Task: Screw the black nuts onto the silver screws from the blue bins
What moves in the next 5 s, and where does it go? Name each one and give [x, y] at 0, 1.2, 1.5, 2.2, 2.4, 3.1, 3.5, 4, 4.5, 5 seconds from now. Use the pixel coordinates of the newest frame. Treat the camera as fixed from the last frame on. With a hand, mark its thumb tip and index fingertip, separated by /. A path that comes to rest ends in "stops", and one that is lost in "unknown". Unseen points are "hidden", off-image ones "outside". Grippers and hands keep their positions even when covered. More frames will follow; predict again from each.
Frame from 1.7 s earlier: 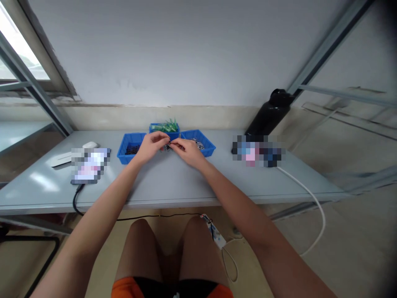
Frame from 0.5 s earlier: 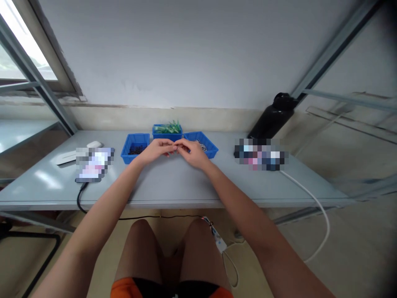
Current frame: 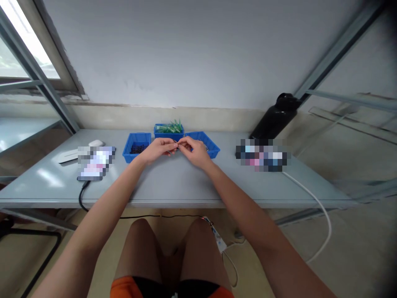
left hand: [179, 145]/[176, 150] [176, 156]/[176, 157] [176, 142]/[175, 144] [171, 161]/[170, 160] [170, 168]/[168, 165] [170, 162]/[168, 158] [169, 164]/[170, 162] [170, 166]/[169, 162] [170, 164]/[169, 162] [164, 160]/[166, 159]
right hand: [179, 146]/[177, 146] [176, 147]/[176, 151] [179, 143]/[178, 146] [174, 158]/[175, 159] [171, 165]/[172, 166] [167, 161]/[165, 162] [169, 159]/[168, 162] [170, 162]/[167, 165] [174, 157]/[172, 158] [176, 154]/[174, 155]

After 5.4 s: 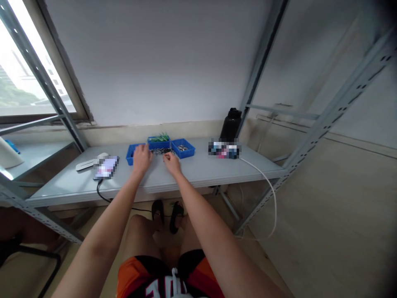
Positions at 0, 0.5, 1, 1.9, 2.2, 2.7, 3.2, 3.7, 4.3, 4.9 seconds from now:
left hand: [149, 152]/[150, 147] [163, 154]/[164, 155] [157, 154]/[156, 153] [163, 158]/[162, 159] [163, 161]/[164, 161] [160, 157]/[162, 158] [160, 156]/[161, 157] [160, 157]/[160, 157] [160, 155]/[160, 154] [162, 157]/[164, 159]

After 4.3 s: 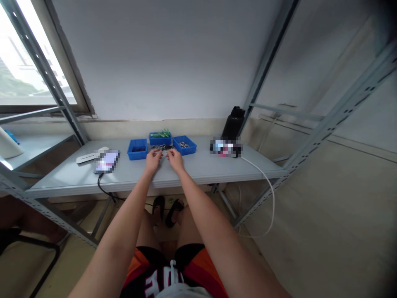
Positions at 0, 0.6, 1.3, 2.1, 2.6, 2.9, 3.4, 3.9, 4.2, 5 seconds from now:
left hand: [162, 151]/[161, 150] [163, 153]/[165, 155] [156, 154]/[158, 151] [156, 154]/[158, 151] [165, 158]/[168, 157] [167, 159]/[169, 157] [168, 158]/[169, 159] [162, 154]/[164, 155] [160, 151]/[161, 152] [164, 155]/[165, 156]
right hand: [167, 151]/[166, 153] [164, 154]/[162, 156] [168, 156]/[167, 152] [167, 158]/[164, 158] [167, 153]/[165, 151] [168, 153]/[167, 147] [169, 152]/[170, 145] [169, 152]/[168, 150] [166, 155]/[163, 154] [170, 150]/[169, 149]

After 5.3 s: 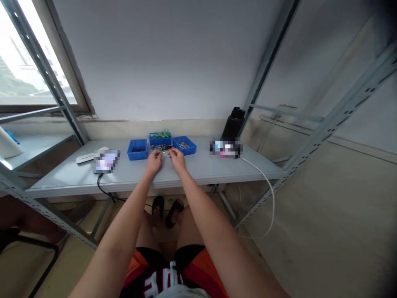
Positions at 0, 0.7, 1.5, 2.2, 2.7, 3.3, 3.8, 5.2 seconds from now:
right hand: [169, 150]/[168, 151] [166, 152]/[164, 154] [170, 152]/[168, 152] [168, 154]/[166, 153] [167, 154]/[165, 155] [164, 156]/[163, 159] [167, 152]/[166, 154] [174, 150]/[181, 142]

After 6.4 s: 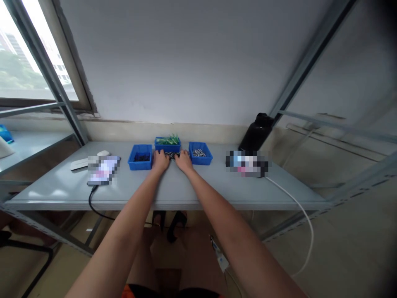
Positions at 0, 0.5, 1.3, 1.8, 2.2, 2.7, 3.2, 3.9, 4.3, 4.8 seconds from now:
pile of screws with black nuts: [172, 155] [172, 155] [171, 154] [171, 157] [170, 165] [171, 171] stops
left hand: [167, 155]/[165, 152] [170, 152]/[170, 155] [170, 154]/[173, 154] [169, 157]/[172, 156] [168, 161]/[172, 161] [149, 160]/[149, 162] [153, 164]/[153, 165] [158, 173]/[160, 174] [157, 172]/[159, 170] [166, 172]/[170, 174]
right hand: [176, 155]/[179, 150] [174, 152]/[175, 154] [173, 154]/[169, 152] [173, 157]/[167, 153] [175, 163]/[168, 156] [194, 160]/[196, 158] [192, 167]/[191, 161] [186, 171]/[184, 172] [183, 169]/[184, 170] [173, 171]/[170, 166]

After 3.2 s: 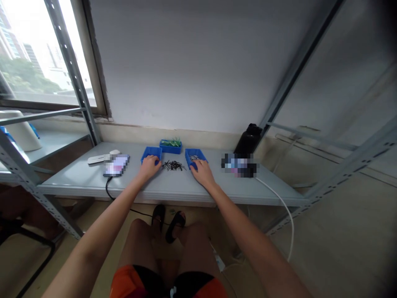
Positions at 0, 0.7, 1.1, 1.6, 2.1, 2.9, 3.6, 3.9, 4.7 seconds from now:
left hand: [159, 162]/[159, 163] [163, 169]/[165, 171] [162, 168]/[164, 167] [170, 169]/[173, 171] [171, 165]/[172, 167] stops
right hand: [192, 166]/[192, 161] [187, 170]/[185, 171] [185, 168]/[185, 169] [176, 168]/[174, 164] [176, 167]/[172, 170] [177, 166]/[176, 168] [175, 171]/[173, 174] [176, 169]/[174, 172] [181, 165]/[180, 168]

